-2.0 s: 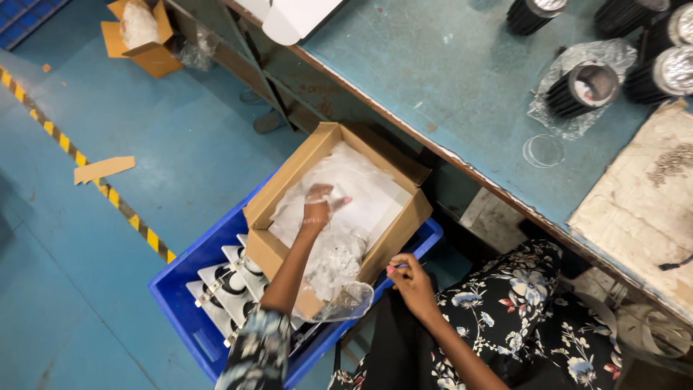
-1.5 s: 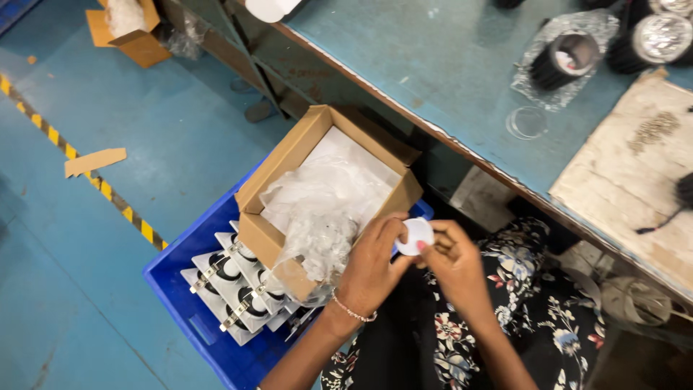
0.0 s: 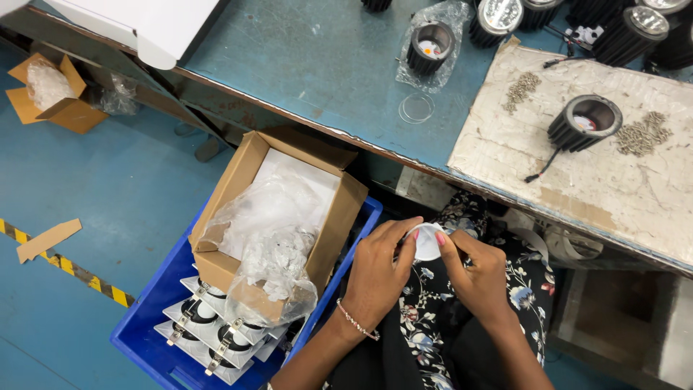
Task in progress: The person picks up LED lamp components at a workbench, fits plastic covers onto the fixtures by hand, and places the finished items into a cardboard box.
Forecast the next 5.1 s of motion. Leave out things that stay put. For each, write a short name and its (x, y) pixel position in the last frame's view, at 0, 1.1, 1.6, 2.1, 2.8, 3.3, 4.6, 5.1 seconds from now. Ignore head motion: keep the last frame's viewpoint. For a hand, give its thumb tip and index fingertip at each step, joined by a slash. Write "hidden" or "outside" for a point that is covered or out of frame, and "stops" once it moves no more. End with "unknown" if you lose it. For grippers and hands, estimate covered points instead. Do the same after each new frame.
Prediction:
white tissue-wrapped reflector cup: (427, 242) (324, 53) stops
clear plastic bag: (271, 206) (271, 206) (287, 193) (368, 222) (406, 242) (420, 263) (376, 237) (448, 206)
left hand: (413, 234)/(417, 218) (214, 209)/(226, 173) (261, 166)/(262, 152) (337, 200)/(339, 177) (408, 233)/(426, 218) (418, 239)/(436, 229) (324, 210)/(330, 189) (374, 197)/(341, 124)
right hand: (439, 238)/(444, 249) (432, 242)/(429, 230) (392, 227)/(384, 214) (399, 256)/(394, 236) (382, 215)/(372, 203) (375, 238)/(365, 230) (450, 113)/(464, 88) (506, 206)/(513, 167)

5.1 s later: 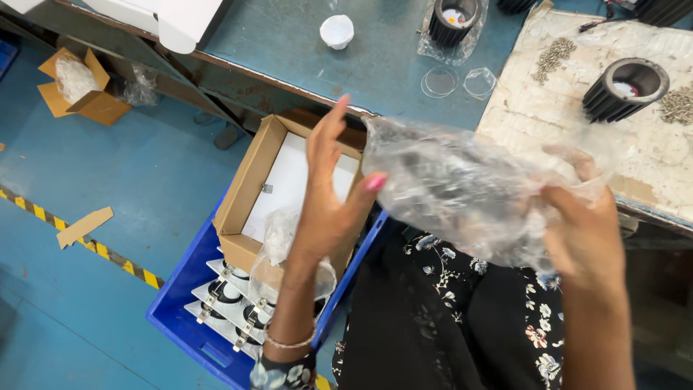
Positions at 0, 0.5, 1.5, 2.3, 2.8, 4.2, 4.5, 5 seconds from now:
clear plastic bag: (471, 193) (429, 224) (329, 166) (292, 175) (292, 175) (292, 175) (292, 175) (316, 173)
clear plastic bag of wrapped reflectors: (284, 258) (284, 258) (270, 250) (290, 244) (280, 251) (254, 258) stops
bunch of crumpled white tissues: (294, 236) (294, 236) (294, 236) (299, 240) (308, 231) (287, 208) (329, 196) (382, 196)
left hand: (391, 186)/(353, 110) (382, 205)/(381, 192) (265, 246)/(255, 233) (265, 243)/(265, 229) (268, 240)/(266, 229) (270, 208)/(285, 192) (316, 206)/(324, 190) (313, 188)/(301, 184)
right hand: (535, 190)/(542, 147) (461, 214)/(463, 182) (332, 207)/(332, 181) (308, 253)/(288, 230) (316, 233)/(310, 217) (258, 222)/(261, 191) (321, 198)/(323, 184) (383, 170)/(373, 166)

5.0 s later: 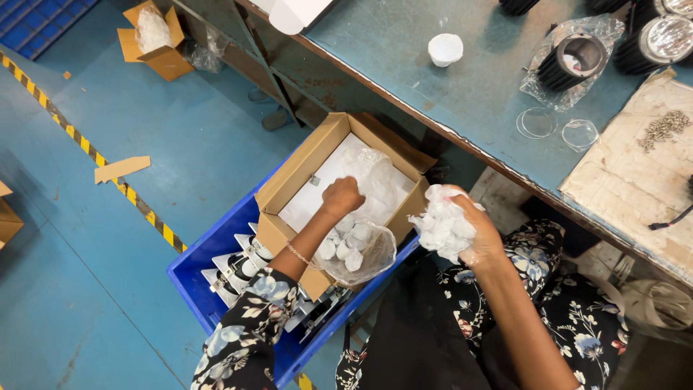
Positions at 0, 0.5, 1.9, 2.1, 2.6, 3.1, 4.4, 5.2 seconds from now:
clear plastic bag: (374, 182) (413, 174) (327, 189) (329, 190) (327, 194) (351, 190) (372, 203) (372, 203)
clear plastic bag of wrapped reflectors: (353, 247) (353, 247) (353, 247) (353, 247) (353, 247) (353, 247) (354, 250) (447, 283)
bunch of crumpled white tissues: (444, 222) (414, 185) (328, 195) (330, 196) (328, 201) (317, 189) (358, 208) (358, 208)
left hand: (366, 196)/(354, 189) (429, 230)/(451, 216) (289, 164)/(294, 165) (292, 164)/(298, 165) (291, 168)/(295, 168) (341, 189)/(347, 182) (300, 222)/(306, 218) outside
right hand: (452, 197)/(441, 190) (410, 179)/(397, 176) (350, 239)/(352, 237) (353, 272)/(351, 258) (346, 271)/(342, 255) (328, 186)/(329, 166) (325, 252)/(328, 244) outside

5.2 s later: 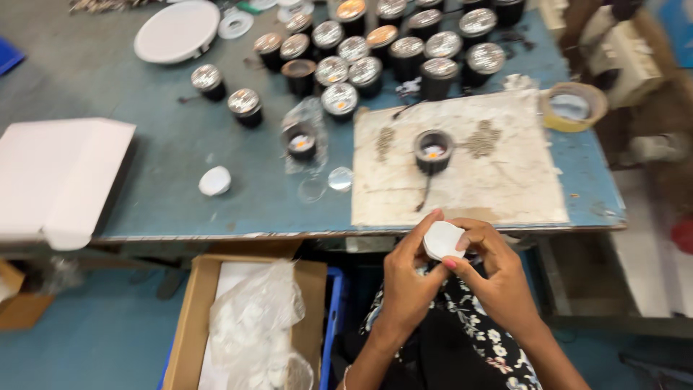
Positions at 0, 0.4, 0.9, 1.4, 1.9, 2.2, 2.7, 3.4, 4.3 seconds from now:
silver reflector cup: (444, 241) (442, 225) (516, 229) (473, 241) (457, 247) (461, 251) (432, 240) (435, 249) (453, 124)
silver reflector cup: hidden (421, 230) (343, 152) (335, 159) stops
white tissue wrapper: (444, 241) (439, 225) (514, 229) (470, 241) (454, 248) (458, 252) (438, 247) (436, 247) (336, 246)
white tissue wrapper: hidden (421, 230) (343, 152) (335, 159) stops
left hand: (452, 257)/(434, 209) (438, 242)/(414, 213) (363, 158)/(345, 156) (467, 258)/(453, 236) (447, 256)/(432, 237) (455, 268)/(431, 230) (428, 246)/(411, 233) (415, 241)/(415, 242) (306, 212)/(315, 220)
right hand: (446, 262)/(455, 248) (465, 234)/(459, 227) (542, 232)/(526, 226) (464, 266)/(468, 253) (472, 258)/(468, 243) (466, 261)/(470, 248) (466, 281)/(457, 272) (437, 259)/(445, 247) (457, 138)/(457, 129)

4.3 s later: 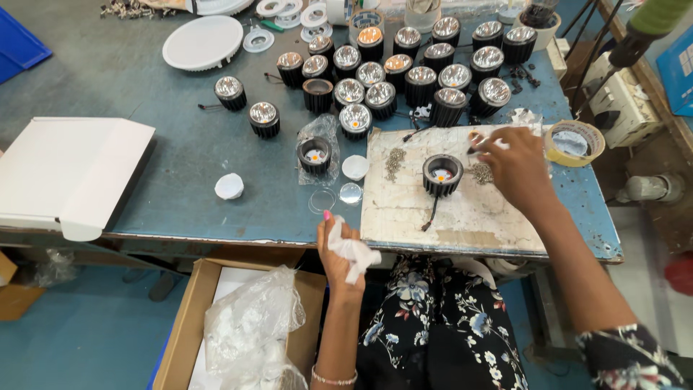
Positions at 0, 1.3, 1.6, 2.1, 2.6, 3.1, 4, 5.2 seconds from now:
silver reflector cup: (479, 144) (458, 150) stops
silver reflector cup: (355, 167) (433, 263) (443, 278) (452, 281) (450, 282) (468, 251) (496, 203) hidden
white tissue wrapper: (352, 250) (410, 319) (426, 331) (430, 340) (421, 338) (419, 357) (394, 310) (438, 295)
white tissue wrapper: (355, 167) (433, 263) (443, 278) (452, 281) (453, 291) (470, 297) (394, 275) (438, 295)
left hand: (326, 215)/(334, 223) (423, 274)/(422, 268) (439, 291)/(441, 279) (450, 297)/(452, 289) (435, 289)/(445, 287) (440, 292)/(450, 305) (378, 262)/(388, 276) (422, 281)/(449, 261)
right hand: (480, 158)/(481, 149) (431, 288)/(426, 278) (450, 306)/(446, 289) (472, 299)/(468, 288) (467, 316)/(464, 293) (493, 286)/(482, 298) (505, 196)/(506, 199) (434, 297)/(427, 270)

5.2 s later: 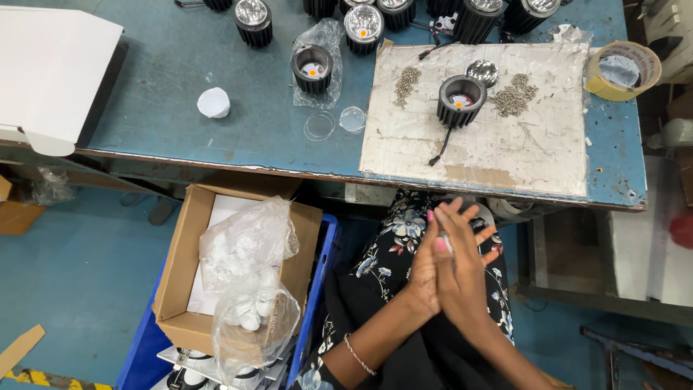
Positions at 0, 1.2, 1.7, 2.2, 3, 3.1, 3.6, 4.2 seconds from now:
silver reflector cup: hidden hidden hidden (300, 286) (491, 223) (489, 225) (481, 229) (487, 225)
white tissue wrapper: hidden hidden hidden (300, 286) (491, 223) (489, 225) stops
left hand: (430, 226)/(461, 208) (258, 288)/(259, 291) (256, 268)/(249, 271) (298, 283)/(284, 280) (476, 226)/(456, 202) (474, 225)/(455, 203) (470, 235)/(449, 203) (468, 222)/(447, 204)
right hand: (441, 244)/(437, 215) (508, 159)/(507, 159) (496, 157)/(493, 146) (451, 210)/(451, 203) (507, 239)/(520, 211) (501, 245)/(514, 218) (516, 242)/(514, 233) (499, 272)/(489, 256)

